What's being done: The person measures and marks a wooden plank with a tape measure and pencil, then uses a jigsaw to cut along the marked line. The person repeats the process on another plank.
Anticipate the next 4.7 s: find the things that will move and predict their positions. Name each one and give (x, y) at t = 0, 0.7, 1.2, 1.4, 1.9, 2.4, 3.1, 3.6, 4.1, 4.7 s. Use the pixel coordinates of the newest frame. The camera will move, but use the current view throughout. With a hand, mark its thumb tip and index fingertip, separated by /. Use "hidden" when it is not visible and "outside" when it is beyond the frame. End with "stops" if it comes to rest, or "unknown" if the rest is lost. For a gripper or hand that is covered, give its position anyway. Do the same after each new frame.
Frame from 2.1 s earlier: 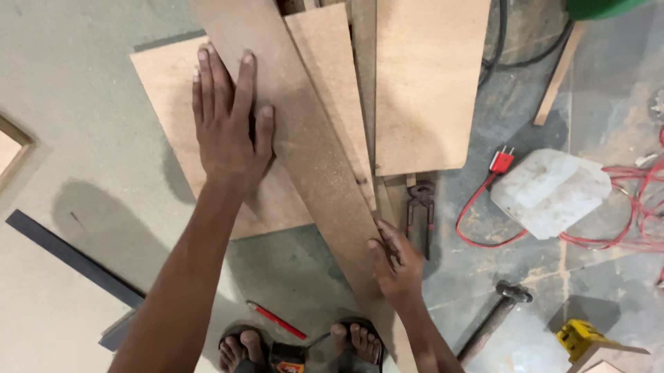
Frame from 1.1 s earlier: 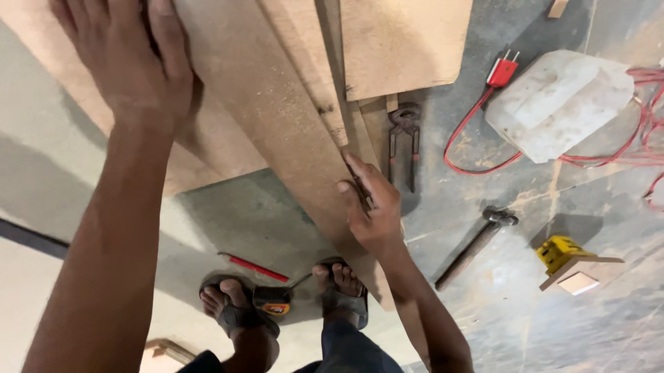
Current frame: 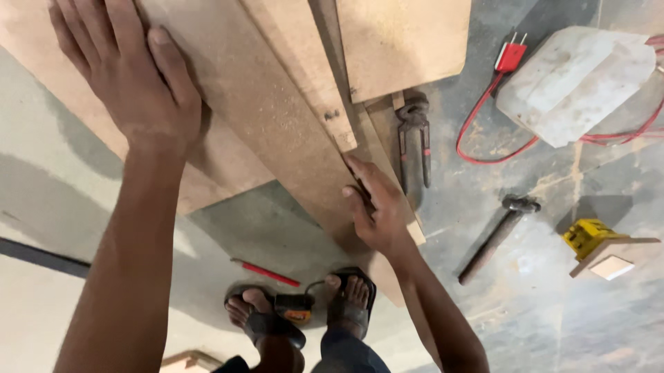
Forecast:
long brown wooden strip: (268, 104) (263, 102) (256, 97) (258, 97) (257, 94) (259, 77) (240, 52) (205, 40) stops
green power saw: hidden hidden hidden hidden hidden hidden hidden outside outside (494, 98)
left hand: (157, 36)/outside (156, 35)/outside (157, 33)/outside (157, 32)/outside (155, 28)/outside (146, 13)/outside outside outside outside outside
right hand: (347, 188)/(348, 156) (347, 192)/(348, 159) (338, 197)/(347, 159) (338, 198)/(347, 159) (337, 195)/(348, 157) (336, 189)/(352, 154) (349, 161)/(363, 149) outside unknown

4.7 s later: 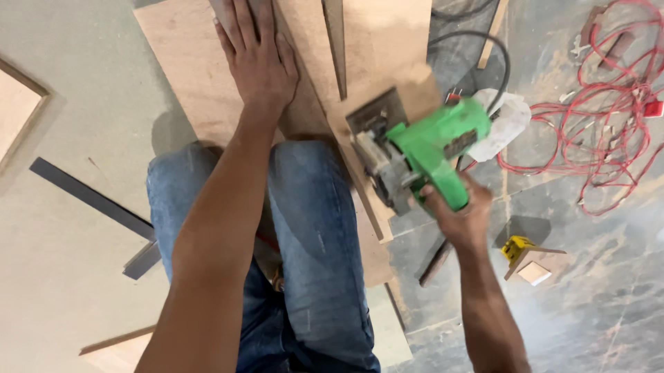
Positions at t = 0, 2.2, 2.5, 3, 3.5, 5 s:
green power saw: (425, 145) (417, 166) (411, 167) (405, 167) (380, 127) hidden
right hand: (430, 187)/(433, 178) (424, 196)/(430, 190) (412, 195)/(420, 188) (407, 186)/(415, 185) (393, 142)/(401, 137) outside

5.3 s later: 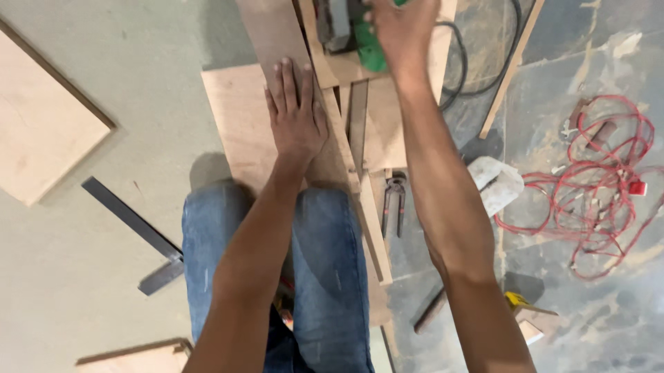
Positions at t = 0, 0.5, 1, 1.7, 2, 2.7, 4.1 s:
long brown wooden strip: (326, 164) (326, 164) (329, 199) (371, 187) (285, 214) stops
plywood panel with black markings: (276, 133) (276, 133) (276, 133) (272, 157) (266, 180) (238, 201) (171, 132)
green power saw: (368, 19) (479, 35) (460, 4) stops
left hand: (314, 104)/(304, 68) (320, 90)/(309, 54) (322, 111)/(306, 81) (253, 195)/(231, 179) (259, 220)/(227, 215) (224, 240)/(202, 229) (144, 297)/(133, 273)
right hand: outside (498, 50)/(484, 46) (448, 141)/(433, 135) (382, 193)/(396, 190) (321, 217)/(327, 199) (252, 188)/(230, 190) (220, 204)/(222, 191)

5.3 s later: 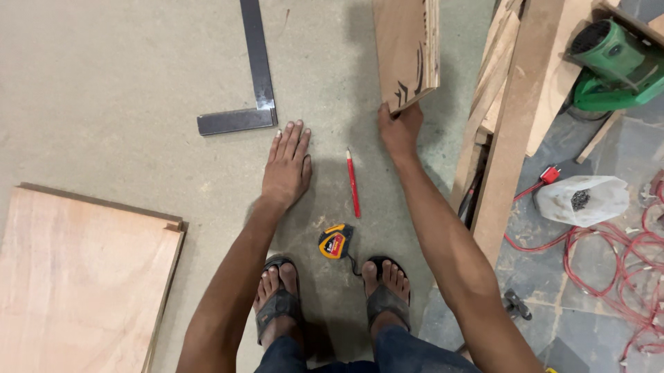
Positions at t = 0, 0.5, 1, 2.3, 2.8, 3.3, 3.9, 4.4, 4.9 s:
plywood panel with black markings: (407, 47) (406, 53) (404, 58) (439, 44) (421, 5) (451, 30) (505, 50) (457, 44) (462, 50)
left hand: (308, 160)/(306, 130) (309, 159)/(307, 130) (309, 158)/(306, 130) outside (406, 20)/outside (417, 38)/(419, 8) (339, 69)/(343, 65) (331, 130)/(332, 103) (329, 131)/(330, 104)
right hand: (386, 103)/(397, 90) (385, 102)/(397, 89) (384, 101)/(397, 89) (492, 119)/(456, 95) (450, 93)/(413, 51) (462, 45)/(438, 25) (434, 84)/(437, 78) (422, 85)/(429, 82) (419, 85)/(424, 82)

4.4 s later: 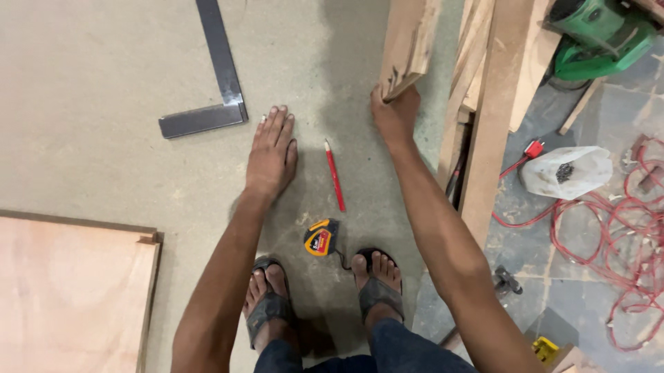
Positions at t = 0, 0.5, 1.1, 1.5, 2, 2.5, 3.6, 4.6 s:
plywood panel with black markings: (410, 36) (415, 42) (405, 43) (404, 43) (400, 44) (403, 45) (403, 45) outside
left hand: (293, 143)/(290, 115) (291, 144)/(288, 116) (291, 145)/(288, 117) (292, 143)/(288, 115) (290, 144)/(286, 116) (290, 143)/(286, 115) (289, 141)/(285, 113) (300, 64)/(282, 74)
right hand: (381, 84)/(388, 79) (377, 84)/(382, 80) (375, 83)/(383, 74) (373, 82)/(386, 69) (369, 86)/(389, 68) (371, 86)/(389, 69) (372, 85)/(391, 66) (331, 129)/(344, 106)

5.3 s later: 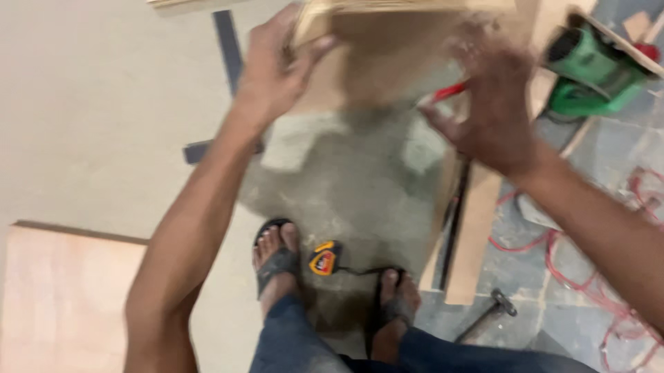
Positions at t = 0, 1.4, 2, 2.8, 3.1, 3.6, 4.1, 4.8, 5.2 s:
plywood panel with black markings: (394, 52) (172, 128) (172, 128) (191, 150) (181, 162) stops
red pencil: (448, 93) (294, 133) (333, 59) (399, 265) (368, 242) (395, 139) (439, 112) (429, 102) (422, 106)
yellow and black tape measure: (325, 258) (325, 258) (325, 258) (370, 240) (373, 200) (395, 114) (431, 81) (422, 69) (418, 78)
black metal try square: (234, 78) (70, 154) (72, 188) stops
plain plywood panel: (176, 2) (176, 2) (254, 32) (349, 105) stops
left hand: (329, 42)/(322, 28) (109, 162)/(81, 152) (212, 64)/(211, 47) (265, 143)/(265, 113) (339, 203)/(342, 196) (315, 139)/(316, 147) (291, 109)/(283, 118) (351, 140)/(352, 117) (349, 143)/(352, 120)
right hand: (429, 112)/(449, 60) (280, 133)/(290, 137) (328, 68)/(322, 39) (354, 291)/(365, 250) (361, 262)/(362, 220) (378, 155)/(385, 144) (421, 119)/(433, 115) (421, 105)/(428, 106) (433, 98)/(429, 97)

